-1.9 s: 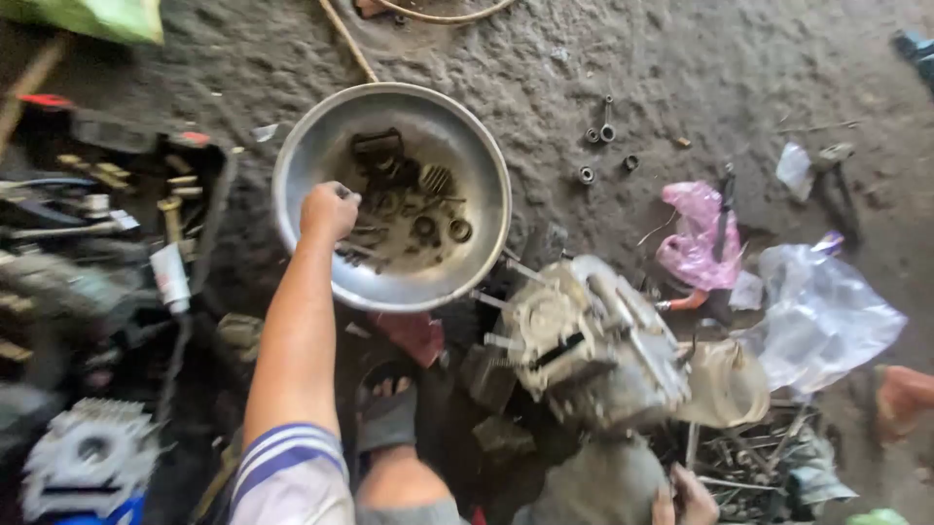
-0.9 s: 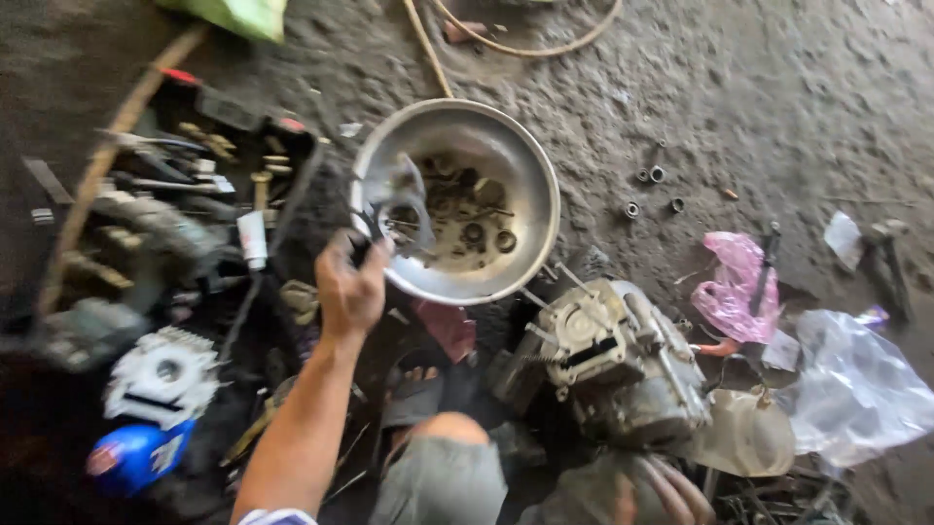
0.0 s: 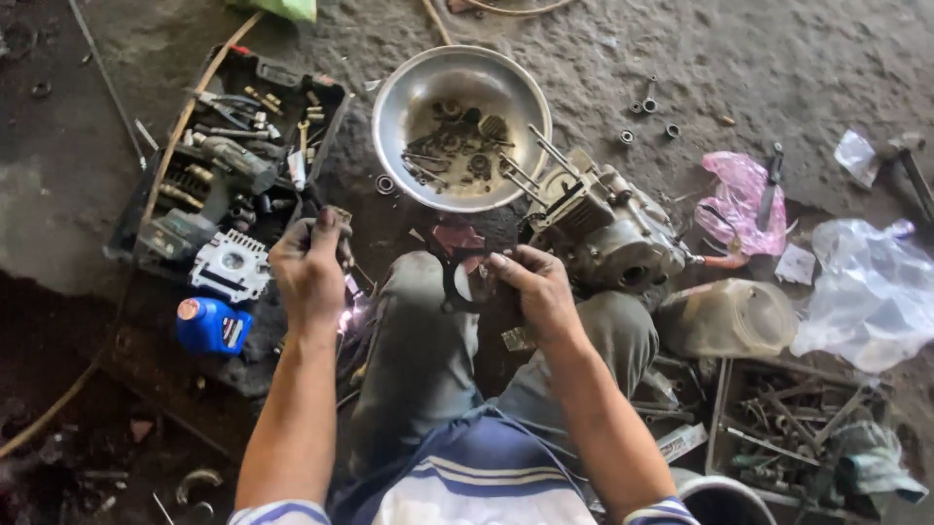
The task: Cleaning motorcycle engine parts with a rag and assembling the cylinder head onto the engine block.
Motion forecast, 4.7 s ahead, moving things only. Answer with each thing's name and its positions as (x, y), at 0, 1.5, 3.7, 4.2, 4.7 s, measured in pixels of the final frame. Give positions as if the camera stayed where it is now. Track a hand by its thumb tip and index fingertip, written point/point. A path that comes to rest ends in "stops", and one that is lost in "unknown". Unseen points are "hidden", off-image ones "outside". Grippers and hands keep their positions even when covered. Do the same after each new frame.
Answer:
dark metal head gasket: (470, 280) hidden (583, 265) (551, 278) (593, 304)
blue and white denim rag: hidden hidden hidden (651, 380) (615, 355)
left hand: (327, 212)/(348, 236) (642, 342)/(632, 344) (544, 277)/(546, 283) (526, 318)/(516, 335) (565, 319)/(549, 343)
right hand: (487, 257)/(491, 267) (631, 415)/(633, 397) unknown

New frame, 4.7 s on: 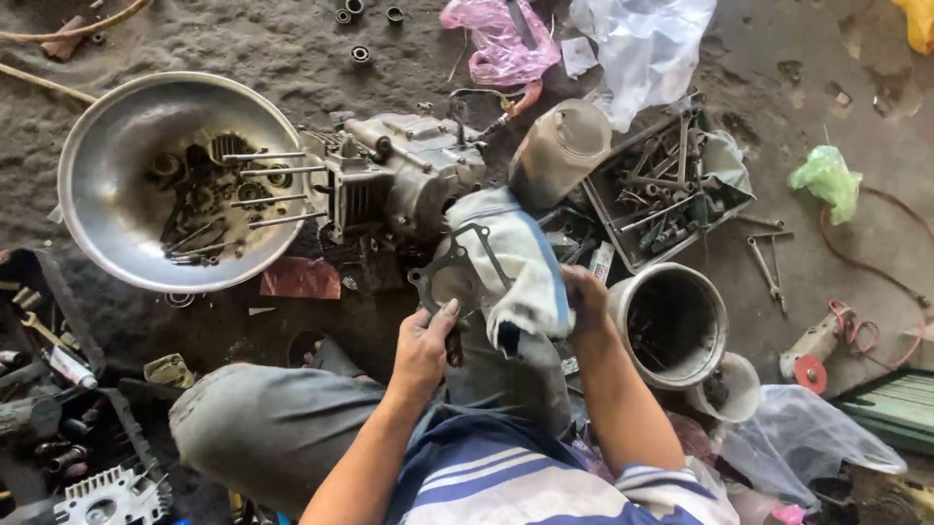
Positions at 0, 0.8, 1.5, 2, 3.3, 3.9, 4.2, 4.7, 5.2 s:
dark metal head gasket: (460, 274) (463, 292) (473, 288) (461, 281) (454, 285) (497, 290) (490, 305) (478, 271) hidden
blue and white denim rag: (518, 270) (504, 257) (504, 185) (490, 217) (455, 208) (544, 202) (489, 209) (492, 222) (456, 225)
left hand: (451, 298)/(456, 330) (472, 319)/(472, 340) (471, 312)/(472, 332) (469, 303)/(468, 325) (457, 298)/(461, 310) (468, 281)/(470, 293) (466, 279)/(458, 295) (472, 274)/(467, 292) (460, 295)/(463, 314)
right hand: (566, 274)/(562, 289) (503, 300)/(511, 290) (517, 194)/(522, 184) (480, 225)/(495, 224) (461, 210)/(468, 201) (539, 185)/(548, 187) (496, 207)/(503, 203) (495, 215)/(505, 218) (459, 242)/(466, 236)

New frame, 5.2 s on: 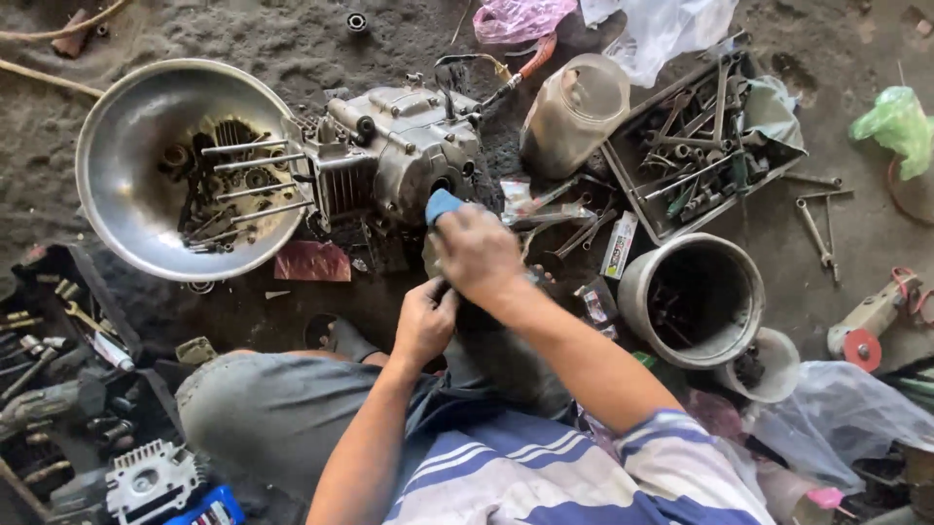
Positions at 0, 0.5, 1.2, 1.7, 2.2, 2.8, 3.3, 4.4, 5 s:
dark metal head gasket: hidden hidden (497, 259) (469, 259) (484, 261) (477, 257) (474, 258) (482, 252) (479, 251)
blue and white denim rag: (444, 213) (463, 188) (637, 213) (495, 246) (556, 218) (504, 192) (512, 236) (542, 320) (538, 319)
left hand: (453, 284)/(456, 305) (456, 283)/(454, 303) (458, 298)/(474, 280) (470, 289)/(469, 308) (458, 285)/(462, 306) (464, 289)/(464, 315) (463, 290)/(468, 312) (484, 284)/(444, 235) (488, 279)/(420, 215)
right hand: (448, 231)/(455, 224) (474, 199)/(479, 192) (657, 200)/(662, 200) (492, 231)/(507, 236) (559, 191)/(564, 198) (509, 178)/(520, 178) (514, 223)/(525, 210) (520, 269)/(518, 279) (503, 271)/(500, 269)

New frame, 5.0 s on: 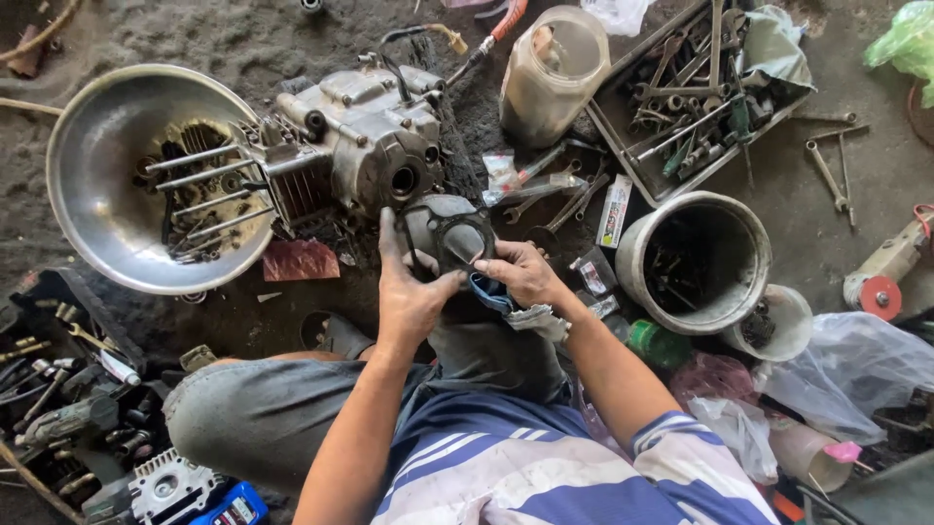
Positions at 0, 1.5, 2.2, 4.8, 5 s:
dark metal head gasket: (448, 242) (464, 237) (459, 230) (445, 403) (417, 382)
blue and white denim rag: (518, 306) (451, 291) (430, 271) (367, 455) (353, 468)
left hand: (457, 272)/(380, 211) (437, 275)/(426, 253) (421, 279)/(418, 256) (297, 509)/(312, 499) outside/(287, 514)
right hand: (477, 260)/(474, 258) (481, 253)/(480, 280) (482, 248)/(482, 276) (420, 363)/(425, 358) (392, 364)/(388, 341)

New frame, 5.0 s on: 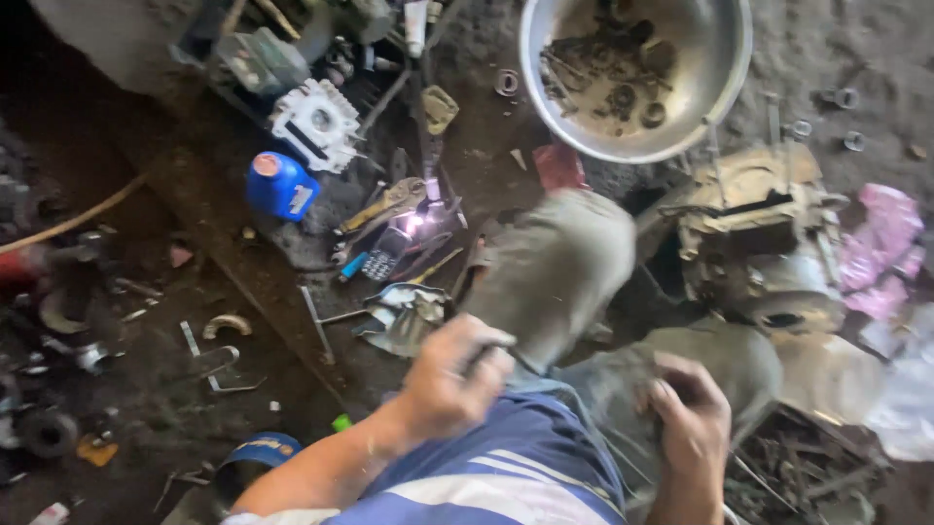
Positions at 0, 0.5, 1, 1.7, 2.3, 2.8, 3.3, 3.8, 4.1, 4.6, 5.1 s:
dark metal head gasket: (635, 408) (593, 294) (707, 343) (679, 367) (677, 346) (863, 440) (837, 504) (822, 505) (701, 367) (709, 329) (755, 360)
silver finned cylinder head: (317, 124) (317, 124) (317, 124) (321, 100) (348, 88) (684, 221) (703, 374) (730, 357) stops
left hand: (497, 357)/(502, 344) (567, 315)/(570, 328) (404, 167)/(366, 109) (354, 151)/(320, 73) (374, 137)/(348, 57) (629, 340)/(747, 179) (615, 405)/(750, 401) (545, 325)/(536, 251) (642, 353)/(656, 342) (670, 331)/(669, 329) (751, 303)/(760, 295)
right hand: (650, 382)/(657, 363) (696, 315)/(636, 284) (731, 354)/(759, 339) (707, 373)/(733, 350) (697, 384)/(721, 355) (869, 494)/(922, 480) outside outside (787, 390)/(770, 358) (829, 410)/(832, 392) (778, 365)/(793, 340)

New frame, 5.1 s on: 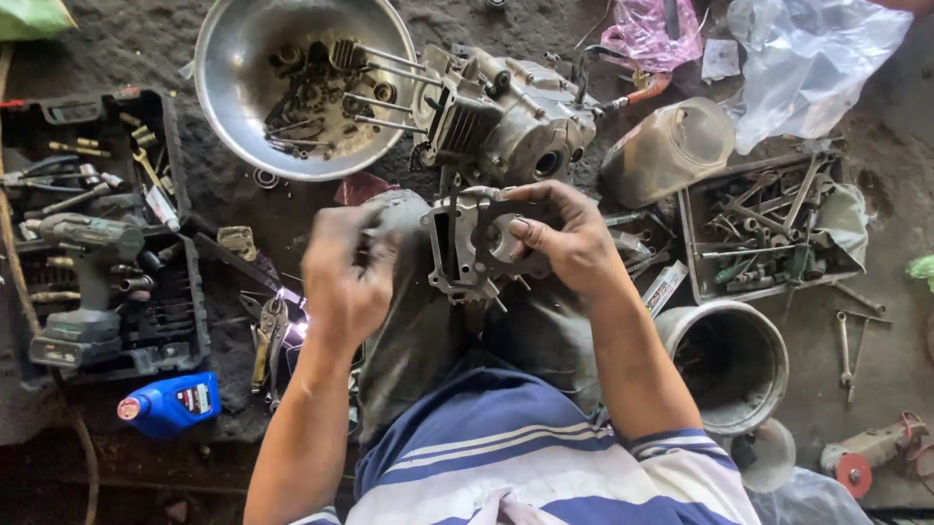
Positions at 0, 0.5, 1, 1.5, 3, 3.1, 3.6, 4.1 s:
dark metal head gasket: (496, 238) (472, 238) (475, 244) (482, 247) (476, 243) (477, 243) (480, 247) (485, 246)
left hand: (393, 231)/(396, 220) (436, 248)/(429, 237) (441, 258)/(418, 242) (461, 250)/(451, 211) (469, 286)/(467, 280) (469, 286)/(466, 281) (455, 280)/(432, 285) (449, 265)/(424, 263)
right hand: (508, 228)/(508, 199) (495, 216)/(511, 185) (500, 220)/(510, 200) (505, 229)/(519, 196) (483, 298)/(474, 281) (485, 298)/(476, 281) (511, 261)/(527, 248) (529, 253)/(536, 230)

